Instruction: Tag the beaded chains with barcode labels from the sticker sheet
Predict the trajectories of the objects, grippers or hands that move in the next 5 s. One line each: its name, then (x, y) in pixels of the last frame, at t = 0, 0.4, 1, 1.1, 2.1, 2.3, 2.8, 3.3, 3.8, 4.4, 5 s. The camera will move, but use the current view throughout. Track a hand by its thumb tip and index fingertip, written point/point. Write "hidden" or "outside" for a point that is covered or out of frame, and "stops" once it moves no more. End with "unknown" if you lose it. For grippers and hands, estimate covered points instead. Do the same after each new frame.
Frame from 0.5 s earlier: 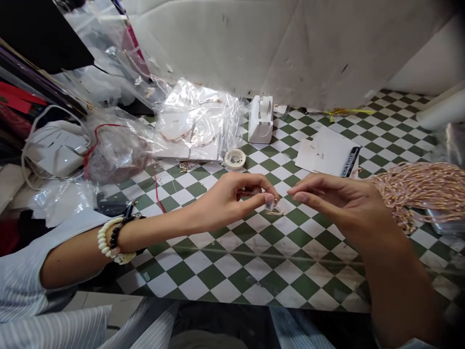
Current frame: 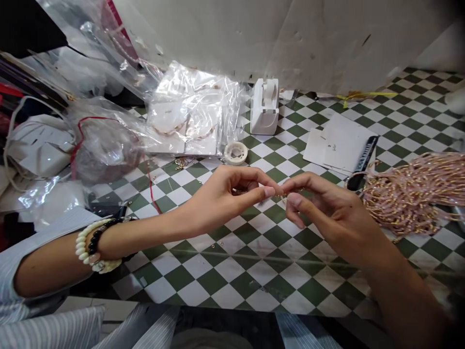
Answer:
pink and gold beaded chain with barcode tag: (280, 196) (282, 198) (280, 195) (279, 194) (278, 194) (278, 195) (276, 195) (287, 205) (301, 217) (293, 222) (273, 214)
left hand: (283, 189)/(280, 197) (272, 195)/(280, 202) (261, 186)/(276, 197) (261, 186)/(278, 196) (270, 191)/(275, 202) (276, 197)/(275, 202) (273, 193)/(276, 200) (303, 208)/(295, 216) (311, 211)/(289, 211) (298, 199)/(288, 205) (305, 200)/(286, 207)
right hand: (288, 194)/(278, 191) (287, 200)/(289, 189) (292, 194)/(286, 191) (292, 194)/(285, 191) (289, 196)/(283, 192) (289, 196)/(283, 192) (287, 198)/(277, 185) (289, 211)/(288, 211) (299, 212)/(283, 203) (291, 220)/(285, 201) (286, 214)/(278, 203)

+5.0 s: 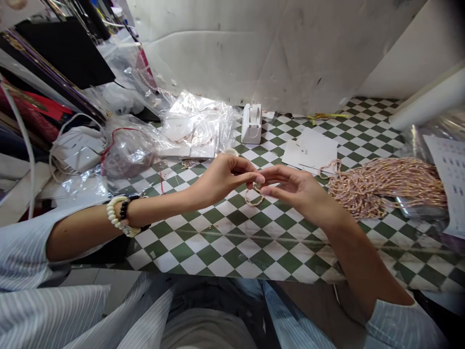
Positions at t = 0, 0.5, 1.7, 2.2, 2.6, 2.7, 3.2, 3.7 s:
pink and gold beaded chain with barcode tag: (254, 194) (261, 203) (288, 194) (288, 194) (288, 194) (288, 194) (285, 193) (288, 188)
pink and gold beaded chain: hidden hidden hidden hidden (233, 231) (243, 239) stops
left hand: (270, 178)/(261, 186) (285, 198)/(277, 204) (402, 137)/(412, 66) (344, 146)/(316, 180) unknown
right hand: (259, 188)/(256, 185) (378, 175)/(368, 173) unknown

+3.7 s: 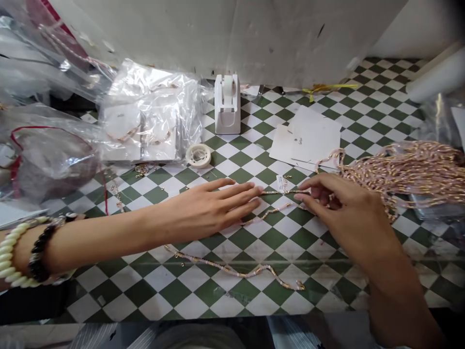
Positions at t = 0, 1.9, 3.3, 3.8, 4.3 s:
pink and gold beaded chain with barcode tag: (274, 201) (265, 219) stops
pink and gold beaded chain: (218, 267) (213, 253) (192, 303) outside (222, 263)
left hand: (234, 218)/(257, 208) (117, 246)/(117, 244) (186, 316)/(192, 259) outside unknown

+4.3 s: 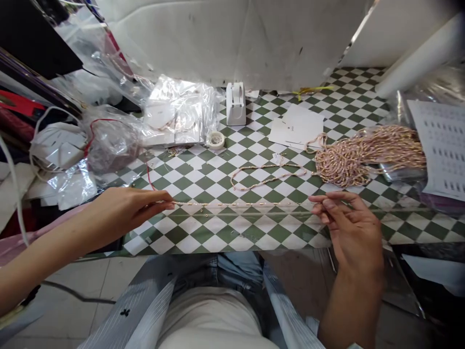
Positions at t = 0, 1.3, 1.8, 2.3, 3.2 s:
pink and gold beaded chain: (240, 205) (215, 200) (213, 205) (212, 208) (237, 211)
white barcode sticker sheet: (441, 150) (458, 149) outside outside outside
right hand: (321, 200)/(329, 197) (444, 180)/outside unknown

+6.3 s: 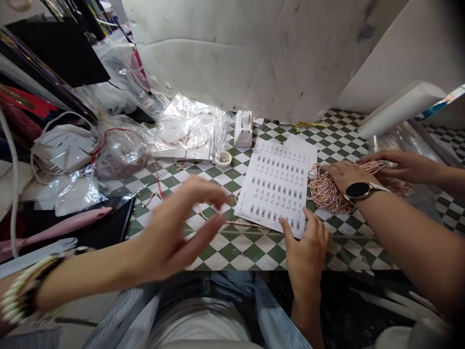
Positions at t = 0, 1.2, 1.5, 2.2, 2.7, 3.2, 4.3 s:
white barcode sticker sheet: (275, 185) (276, 183) (259, 170) (215, 163) (209, 166) (218, 157) (223, 167)
small white barcode label: hidden hidden hidden (243, 194) (227, 195) (233, 191) (233, 201)
right hand: (284, 218)/(301, 209) (294, 213)/(301, 205) (323, 193)/(312, 191) (258, 198)/(261, 193) (244, 202)/(247, 201) (241, 202)/(264, 206) (245, 212)/(265, 217)

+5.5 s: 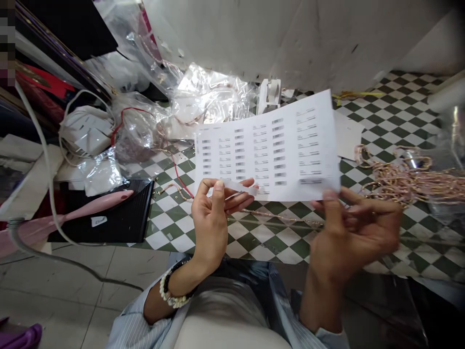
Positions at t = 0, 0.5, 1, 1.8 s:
white barcode sticker sheet: (267, 152) (324, 165) outside outside
small white barcode label: (240, 187) (265, 212) (325, 248) (320, 256)
left hand: (223, 177)/(226, 192) (251, 195)/(247, 206) (315, 216)/(305, 231) (330, 253)/(312, 215)

